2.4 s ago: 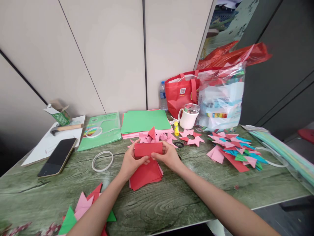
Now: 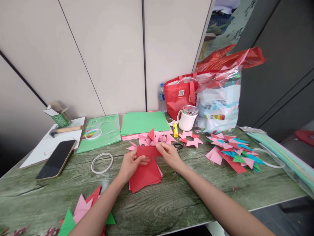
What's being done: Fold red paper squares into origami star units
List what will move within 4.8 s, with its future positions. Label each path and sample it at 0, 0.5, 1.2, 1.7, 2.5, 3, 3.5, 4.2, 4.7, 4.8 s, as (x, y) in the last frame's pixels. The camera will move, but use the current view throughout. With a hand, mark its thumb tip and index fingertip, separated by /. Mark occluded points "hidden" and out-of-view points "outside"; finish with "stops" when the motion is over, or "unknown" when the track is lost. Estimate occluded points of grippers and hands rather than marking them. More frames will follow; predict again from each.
right hand: (156, 145)/(153, 150) (147, 161)/(146, 150) (151, 170)/(147, 151) (151, 154)/(154, 142) (151, 156)/(149, 151) (150, 155)/(149, 150) (151, 154)/(150, 151) (151, 154)/(150, 150) (151, 153)/(153, 149) (151, 154)/(154, 151)

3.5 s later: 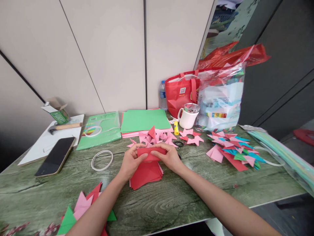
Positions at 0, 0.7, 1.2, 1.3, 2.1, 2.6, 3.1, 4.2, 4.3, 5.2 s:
left hand: (149, 155)/(146, 147) (149, 154)/(148, 148) (149, 154)/(147, 148) (149, 154)/(147, 148) (150, 155)/(147, 144) (153, 158)/(152, 154) (151, 156)/(153, 154) (152, 158)/(154, 153) (151, 157)/(153, 151) (149, 156)/(151, 149)
right hand: (151, 152)/(150, 149) (152, 151)/(151, 148) (152, 151)/(154, 146) (152, 151)/(154, 149) (153, 150)/(152, 150) (154, 148)/(153, 149) (156, 146)/(156, 147) (154, 149)/(154, 142) (153, 151)/(155, 136) (152, 155)/(154, 148)

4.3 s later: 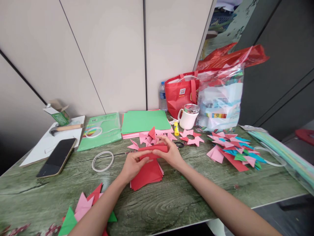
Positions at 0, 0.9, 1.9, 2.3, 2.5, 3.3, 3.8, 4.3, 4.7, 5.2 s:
red paper square: (152, 152) (151, 149) (147, 148) (147, 148) (147, 148) (145, 148) (147, 149) (145, 147) (145, 148) (149, 148)
left hand: (151, 158)/(154, 152) (149, 157)/(151, 150) (147, 154)/(146, 146) (147, 154)/(146, 146) (148, 155)/(145, 147) (146, 153)/(146, 150) (147, 156)/(148, 152) (147, 154)/(145, 149) (146, 153)/(143, 146) (146, 151)/(135, 136)
right hand: (153, 151)/(156, 137) (152, 156)/(154, 149) (152, 154)/(153, 148) (153, 154)/(154, 148) (152, 153)/(152, 147) (151, 154)/(153, 148) (150, 156)/(150, 150) (154, 153)/(154, 148) (158, 146)/(156, 143) (154, 151)/(154, 140)

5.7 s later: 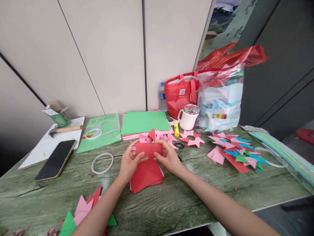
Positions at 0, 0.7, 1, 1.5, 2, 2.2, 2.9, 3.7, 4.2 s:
left hand: (146, 152)/(139, 139) (144, 151)/(135, 137) (144, 152)/(136, 136) (142, 153)/(146, 145) (153, 165)/(154, 158) (150, 159)/(150, 154) (148, 155)/(142, 140) (148, 156)/(148, 151) (148, 155)/(149, 152)
right hand: (155, 154)/(153, 144) (148, 161)/(147, 150) (151, 154)/(151, 145) (158, 145)/(155, 142) (162, 142)/(157, 140) (160, 143)/(154, 143) (152, 156)/(153, 149) (151, 156)/(153, 153) (150, 156)/(153, 153)

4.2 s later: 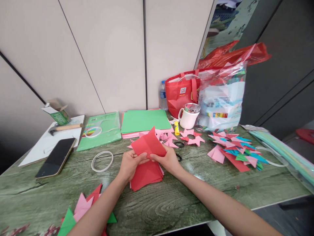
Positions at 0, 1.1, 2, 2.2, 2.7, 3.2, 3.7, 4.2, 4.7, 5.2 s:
left hand: (148, 154)/(149, 151) (146, 151)/(144, 148) (146, 156)/(147, 155) (145, 151)/(146, 145) (149, 154)/(149, 146) (142, 152)/(142, 144) (146, 154)/(147, 145) (153, 159)/(151, 148) (150, 156)/(148, 146) (151, 156)/(151, 152)
right hand: (150, 155)/(153, 151) (152, 158)/(151, 146) (153, 153)/(154, 148) (153, 151)/(155, 147) (152, 152)/(150, 148) (157, 157)/(147, 151) (150, 155)/(151, 152) (152, 152)/(158, 152) stops

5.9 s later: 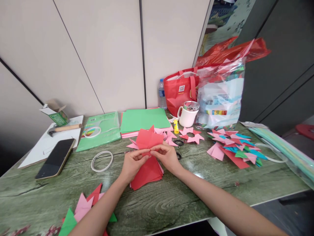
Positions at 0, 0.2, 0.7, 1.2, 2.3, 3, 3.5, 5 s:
red paper square: (149, 141) (149, 142) (148, 142) (148, 142) (150, 145) (147, 149) (151, 146) (152, 146)
left hand: (151, 157)/(150, 151) (151, 157)/(150, 151) (151, 157)/(149, 149) (148, 155)/(147, 147) (144, 151)/(144, 143) (142, 148)/(141, 141) (147, 153)/(146, 142) (151, 156)/(147, 142)
right hand: (151, 152)/(151, 150) (150, 154)/(150, 151) (156, 152)/(152, 148) (157, 151)/(152, 147) (154, 151)/(152, 144) (148, 164)/(146, 157) (150, 153)/(154, 151) (151, 151)/(155, 152)

